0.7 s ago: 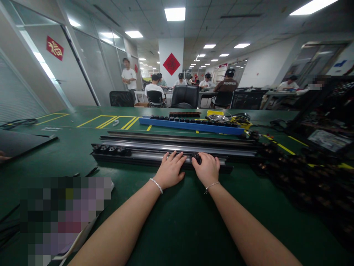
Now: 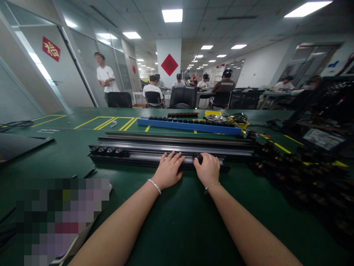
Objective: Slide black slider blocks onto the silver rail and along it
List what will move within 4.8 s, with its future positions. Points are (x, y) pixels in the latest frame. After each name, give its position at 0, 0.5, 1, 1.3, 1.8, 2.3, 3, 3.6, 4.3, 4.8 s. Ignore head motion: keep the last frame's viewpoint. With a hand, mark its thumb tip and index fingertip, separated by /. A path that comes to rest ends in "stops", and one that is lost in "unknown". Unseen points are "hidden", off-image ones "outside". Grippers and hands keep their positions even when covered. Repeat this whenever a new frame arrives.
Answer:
black slider block: (199, 158) (204, 158) (212, 158) (215, 158) (217, 158) (221, 158) (227, 159) (239, 159) hidden hidden
right hand: (197, 158)/(199, 155) (204, 159)/(205, 156) (210, 158)/(212, 157) (213, 159)/(214, 157) (214, 159)/(216, 157) (218, 159)/(220, 158) (225, 159)/(226, 157) (236, 159)/(236, 158) (254, 175)/(261, 178) (242, 161)/(239, 155)

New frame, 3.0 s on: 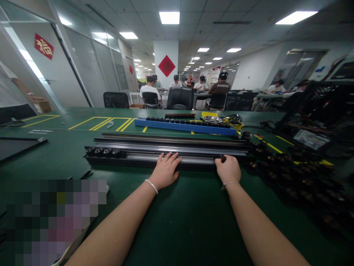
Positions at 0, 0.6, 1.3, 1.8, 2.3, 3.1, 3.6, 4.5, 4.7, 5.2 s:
black slider block: (223, 159) (234, 158) hidden hidden hidden hidden hidden hidden hidden hidden
black slider block: (117, 153) (117, 153) (117, 153) (117, 153) (116, 153) (119, 153) (125, 153) (128, 153) (130, 153) (133, 153)
left hand: (178, 172)/(182, 159) (177, 172)/(181, 159) (161, 155)/(159, 147) (132, 152)/(119, 147) (122, 154)/(113, 151) (125, 154)/(118, 151) (128, 153)/(122, 152) (132, 153)/(126, 151) (134, 153)/(128, 152) (136, 153)/(130, 152)
right hand: (220, 159)/(221, 157) (231, 158)/(232, 157) (248, 174)/(254, 177) (236, 161)/(234, 155) (203, 165)/(203, 159) (202, 165)/(203, 161) stops

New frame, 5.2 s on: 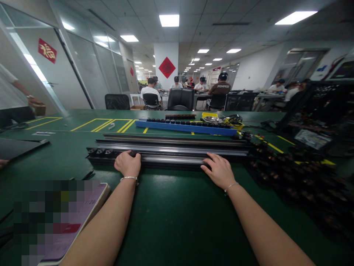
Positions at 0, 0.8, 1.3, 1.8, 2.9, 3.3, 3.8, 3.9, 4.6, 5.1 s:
black slider block: (133, 154) (136, 154) (136, 154) (137, 154) (145, 154) (147, 154) (150, 154) (150, 155) (153, 155) (154, 155)
left hand: (137, 154)/(131, 152) (139, 154)/(133, 152) (140, 154)/(134, 153) (141, 154)/(135, 152) (149, 155)/(144, 153) (151, 155)/(145, 154) (154, 155)/(148, 154) (154, 155)/(148, 154) (157, 155)/(151, 154) (157, 156)/(152, 157)

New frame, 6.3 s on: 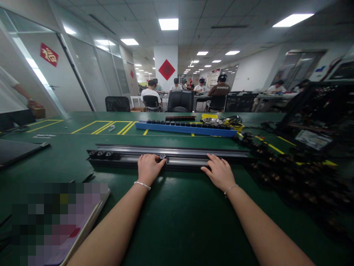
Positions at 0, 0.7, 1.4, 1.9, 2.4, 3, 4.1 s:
black slider block: (163, 157) (166, 158) (170, 158) (172, 159) (174, 159) (178, 160) (184, 160)
left hand: (165, 160)/(159, 161) (166, 160)/(163, 160) (168, 162)/(166, 160) (170, 163)/(169, 160) (171, 164)/(171, 161) (173, 168)/(175, 162) (177, 174)/(180, 163)

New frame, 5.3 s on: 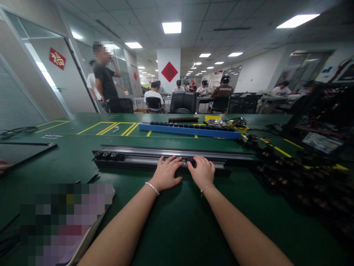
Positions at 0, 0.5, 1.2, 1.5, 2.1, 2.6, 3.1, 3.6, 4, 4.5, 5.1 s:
black slider block: (191, 163) (193, 162) (196, 162) (199, 162) (201, 162) (206, 162) (210, 162) (213, 163) (217, 163) (220, 163) (224, 163)
right hand: (190, 162)/(191, 160) (192, 162)/(193, 159) (194, 162)/(196, 159) (196, 162)/(198, 159) (198, 162)/(201, 160) (203, 162)/(206, 160) (206, 162)/(210, 160) (210, 162)/(213, 161) (213, 162)/(217, 161) (216, 163)/(219, 161) (220, 163)/(223, 161)

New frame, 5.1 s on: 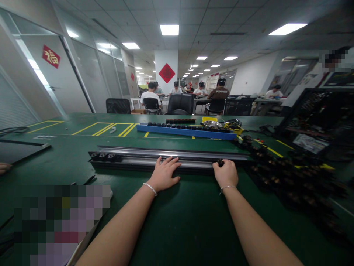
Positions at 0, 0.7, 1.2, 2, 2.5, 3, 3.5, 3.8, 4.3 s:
black slider block: (221, 163) (228, 163) (238, 165) hidden hidden hidden hidden hidden hidden
black slider block: (112, 157) (112, 157) (112, 157) (112, 157) (112, 157) (113, 158) (120, 158) (122, 157) (126, 157)
left hand: (179, 178)/(182, 164) (179, 178)/(182, 164) (179, 178)/(182, 164) (136, 155)/(128, 150) (127, 157)/(121, 155) (127, 157)/(123, 156) (126, 158)/(119, 156) (126, 158)/(119, 156) (129, 158)/(122, 155)
right hand: (217, 163)/(220, 162) (224, 162)/(226, 162) (233, 165)/(239, 165) (218, 161)/(216, 155) (208, 164)/(205, 168) stops

